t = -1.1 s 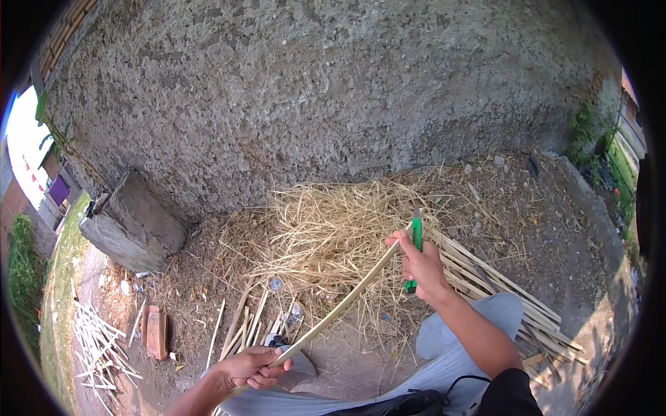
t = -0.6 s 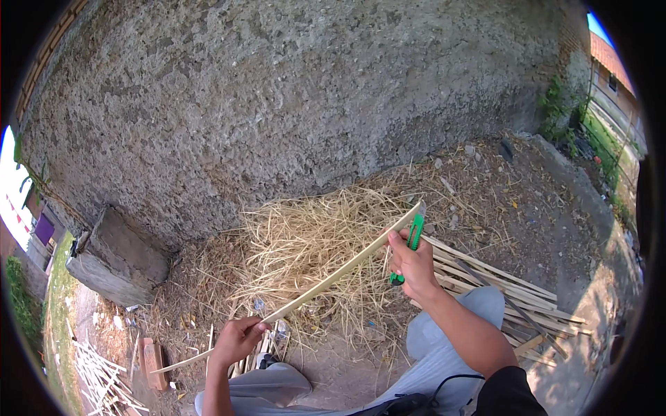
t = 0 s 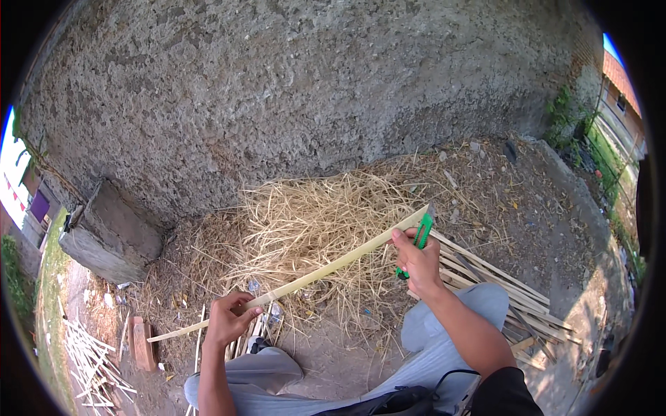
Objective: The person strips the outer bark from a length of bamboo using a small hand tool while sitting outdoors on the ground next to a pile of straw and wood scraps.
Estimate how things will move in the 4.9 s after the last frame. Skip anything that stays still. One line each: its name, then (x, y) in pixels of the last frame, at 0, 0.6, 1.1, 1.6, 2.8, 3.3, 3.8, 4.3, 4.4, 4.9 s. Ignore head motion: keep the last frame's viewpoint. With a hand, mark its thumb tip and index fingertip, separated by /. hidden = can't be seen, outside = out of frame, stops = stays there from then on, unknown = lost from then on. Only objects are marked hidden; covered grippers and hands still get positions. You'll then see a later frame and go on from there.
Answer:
long bamboo strip: (304, 281) (295, 283) (295, 262) (299, 267) (318, 263) (305, 257) (305, 259) (306, 262) (308, 261) (310, 273)
green utility knife: (418, 240) (426, 244) (476, 215) (475, 212) (502, 213) (501, 214) (499, 214) (506, 211) (511, 210) (516, 208)
left hand: (260, 310)/(253, 303) (285, 301)/(271, 280) (134, 305)/(141, 313) (144, 301)/(150, 292) (148, 287)/(159, 281) (158, 286)/(150, 279) stops
right hand: (395, 233)/(393, 238) (419, 221)/(413, 233) (480, 192)/(471, 193) (483, 193)/(471, 193) (512, 195)/(505, 186) (512, 192)/(506, 195) (503, 193)/(494, 200) (508, 186)/(503, 186) stops

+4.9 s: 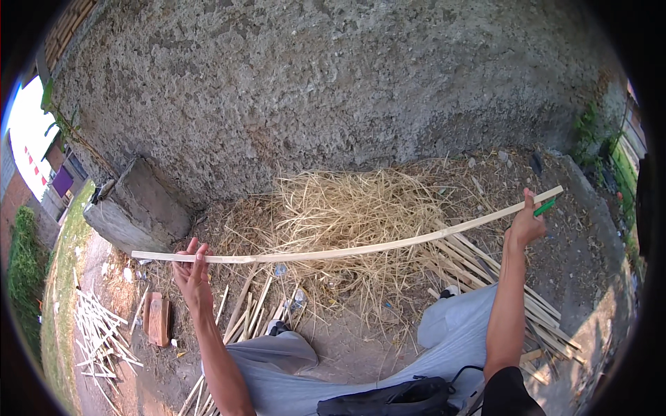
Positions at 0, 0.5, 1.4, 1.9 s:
long bamboo strip: (349, 252) (348, 241) (349, 240) (343, 205)
green utility knife: (536, 213) (526, 212) (518, 214) (500, 219)
left hand: (198, 255)/(187, 251) (188, 253)/(182, 249) (194, 255)/(192, 252) (200, 250)/(220, 248)
right hand: (532, 193)/(529, 192) (526, 190)/(522, 189) (524, 196)/(519, 189) (507, 202)/(503, 200)

